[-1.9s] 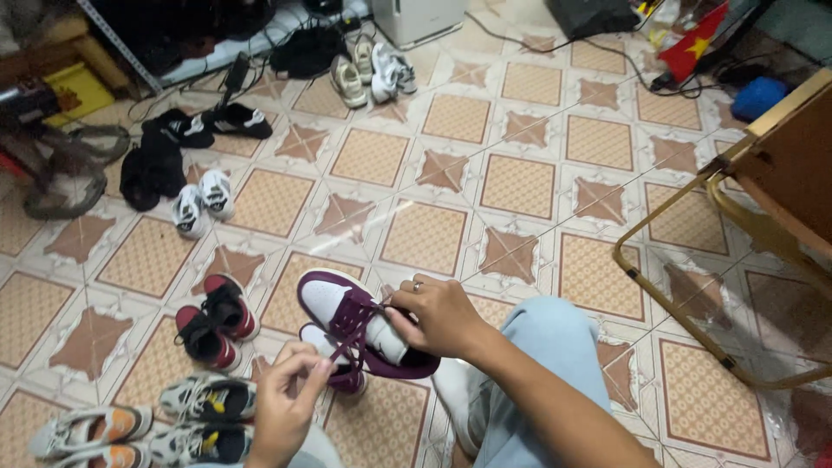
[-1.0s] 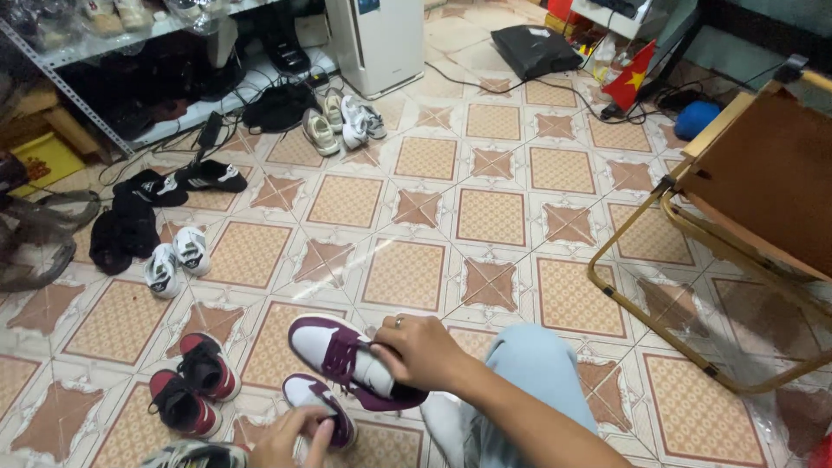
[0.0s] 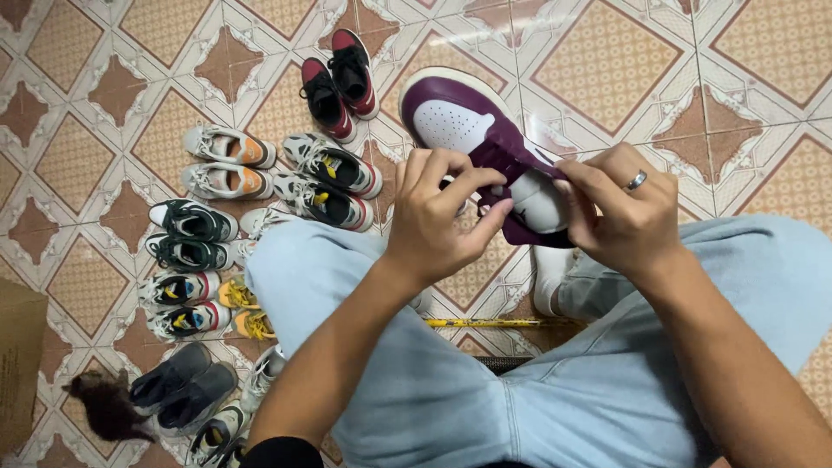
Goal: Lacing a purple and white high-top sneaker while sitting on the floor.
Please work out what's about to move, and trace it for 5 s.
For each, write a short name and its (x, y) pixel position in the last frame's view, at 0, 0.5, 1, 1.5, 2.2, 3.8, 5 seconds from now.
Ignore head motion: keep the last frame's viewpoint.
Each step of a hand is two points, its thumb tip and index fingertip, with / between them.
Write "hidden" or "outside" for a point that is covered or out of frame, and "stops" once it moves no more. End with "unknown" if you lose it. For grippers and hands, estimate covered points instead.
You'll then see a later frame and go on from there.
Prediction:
purple and white sneaker: (484, 149) (473, 158) (458, 192) (488, 125) (490, 148) (470, 164) hidden
purple shoelace: (493, 162) (483, 171) (461, 190) (498, 130) (492, 145) (556, 175) (453, 153)
left hand: (508, 203)/(498, 183) (509, 213)/(485, 211) (624, 435)/(622, 409) (494, 227)/(460, 162) (461, 181)/(456, 171) (422, 172)/(420, 168) unknown
right hand: (563, 177)/(559, 172) (546, 176)/(540, 173) (516, 190)/(512, 188) (560, 164)/(551, 162) (511, 177)/(526, 153) (780, 143)/(721, 134) (783, 86)/(765, 78)

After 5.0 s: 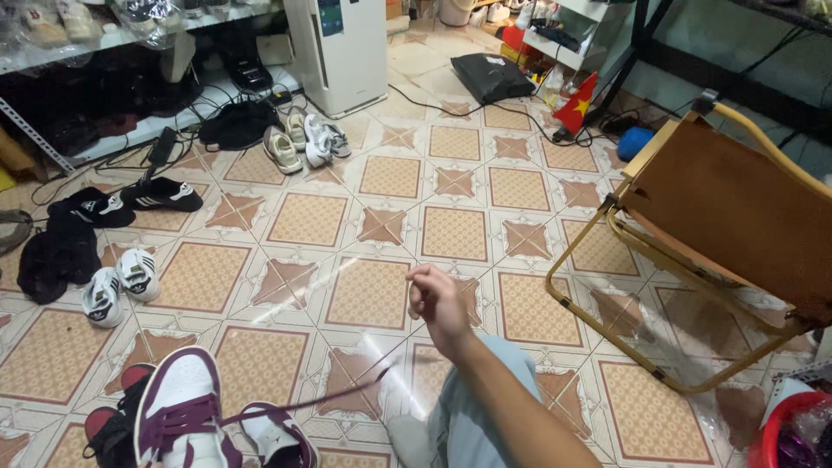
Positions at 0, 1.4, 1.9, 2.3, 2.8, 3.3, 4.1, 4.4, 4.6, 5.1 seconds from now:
purple and white sneaker: hidden hidden hidden (302, 431) (323, 440) outside outside outside outside outside
purple shoelace: (247, 415) hidden hidden (295, 434) hidden hidden (351, 456) (385, 415) (385, 421) (307, 465)

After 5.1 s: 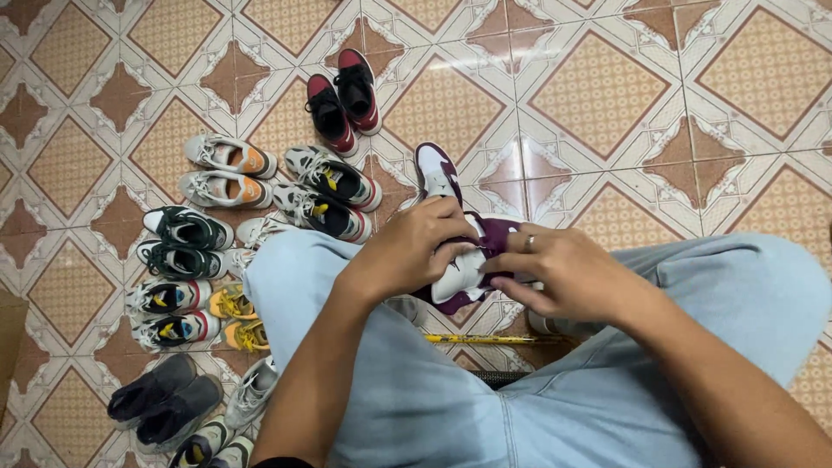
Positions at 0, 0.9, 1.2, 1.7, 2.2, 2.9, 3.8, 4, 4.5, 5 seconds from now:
purple and white sneaker: (478, 263) (492, 258) (476, 281) (482, 283) (506, 246) (522, 239) (513, 249) (515, 254) (519, 248) (509, 252)
purple shoelace: (491, 243) (495, 246) (498, 256) (480, 295) (503, 255) (539, 234) (526, 261) (529, 267) (550, 226) (522, 257)
left hand: (470, 249)/(474, 245) (473, 258)/(475, 257) (469, 263)/(473, 262) (233, 180)/(144, 203) (486, 242)/(487, 220) (478, 253)/(490, 248) (489, 251)/(499, 259) (490, 254)/(501, 263) (479, 249)/(498, 257) (483, 254)/(498, 263)
right hand: (496, 278)/(494, 276) (493, 288)/(488, 288) (503, 315)/(494, 298) (490, 280)/(500, 280) (513, 237)/(526, 246) (562, 194)/(550, 205) (528, 264)/(528, 256) (529, 266)/(534, 264) (614, 188)/(618, 185) (530, 253)/(523, 243)

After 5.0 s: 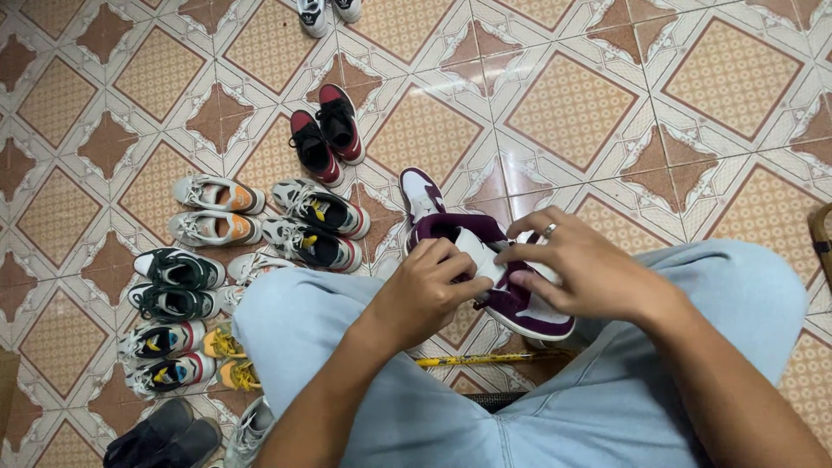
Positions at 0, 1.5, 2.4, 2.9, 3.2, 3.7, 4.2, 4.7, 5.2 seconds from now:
purple and white sneaker: (494, 276) (495, 280) (496, 273) (508, 287) (495, 283) (494, 292) (492, 275) (503, 306) (478, 283)
purple shoelace: (507, 279) (514, 259) (519, 256) (525, 254) (517, 270) (505, 298) (507, 247) (530, 280) (498, 286)
left hand: (469, 280)/(483, 287) (466, 285)/(479, 292) (455, 291)/(484, 288) (468, 295)/(494, 295) (467, 294)/(494, 294) (470, 303)/(495, 305) (463, 296)/(486, 298) (471, 318)/(494, 320) (471, 300)/(477, 305)
right hand: (514, 276)/(506, 265) (537, 243)/(534, 241) (553, 244)/(540, 234) (554, 211)/(550, 211) (514, 280)/(500, 279) (513, 303)/(505, 306) (525, 267)/(525, 272) (546, 231)/(549, 212) (495, 287)/(507, 284)

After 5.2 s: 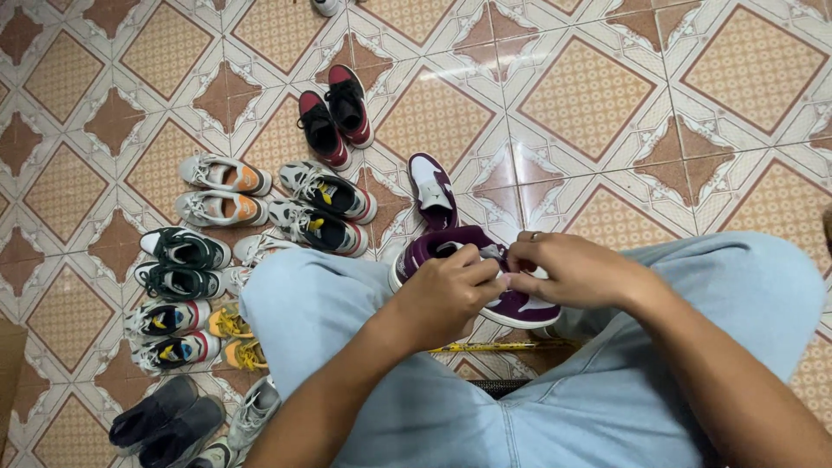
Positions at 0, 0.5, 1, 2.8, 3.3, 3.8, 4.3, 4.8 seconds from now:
purple and white sneaker: (487, 276) (470, 281) (499, 228) (518, 212) (514, 207) (505, 232) (496, 235) (493, 241)
purple shoelace: (507, 279) (503, 243) (499, 206) (497, 213) (492, 213) (497, 213) stops
left hand: (479, 293)/(486, 298) (467, 300)/(487, 294) (475, 265)/(481, 242) unknown
right hand: (504, 281)/(516, 278) (487, 282)/(505, 277) (499, 243)/(514, 233) (501, 229)/(525, 254) (501, 232)/(508, 244) (512, 264)/(517, 252) (525, 251)/(521, 237) (523, 252)/(518, 244)

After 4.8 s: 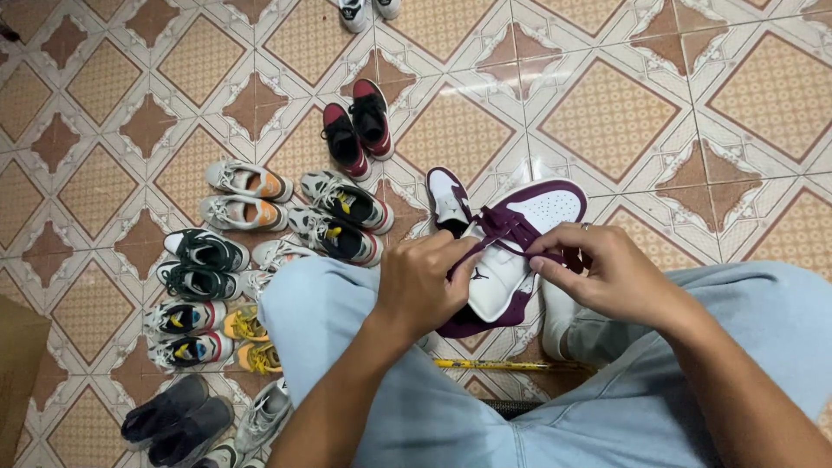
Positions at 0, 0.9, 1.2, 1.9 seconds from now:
purple and white sneaker: (502, 254) (513, 248) (507, 237) (507, 247)
purple shoelace: (507, 230) (528, 232) (532, 243) (517, 239)
left hand: (479, 255)/(478, 244) (474, 246)/(477, 234) (456, 233)/(456, 224) (450, 270)/(476, 248)
right hand: (532, 266)/(527, 258) (582, 247)/(585, 260) (609, 288)/(605, 296) (540, 273)/(570, 307)

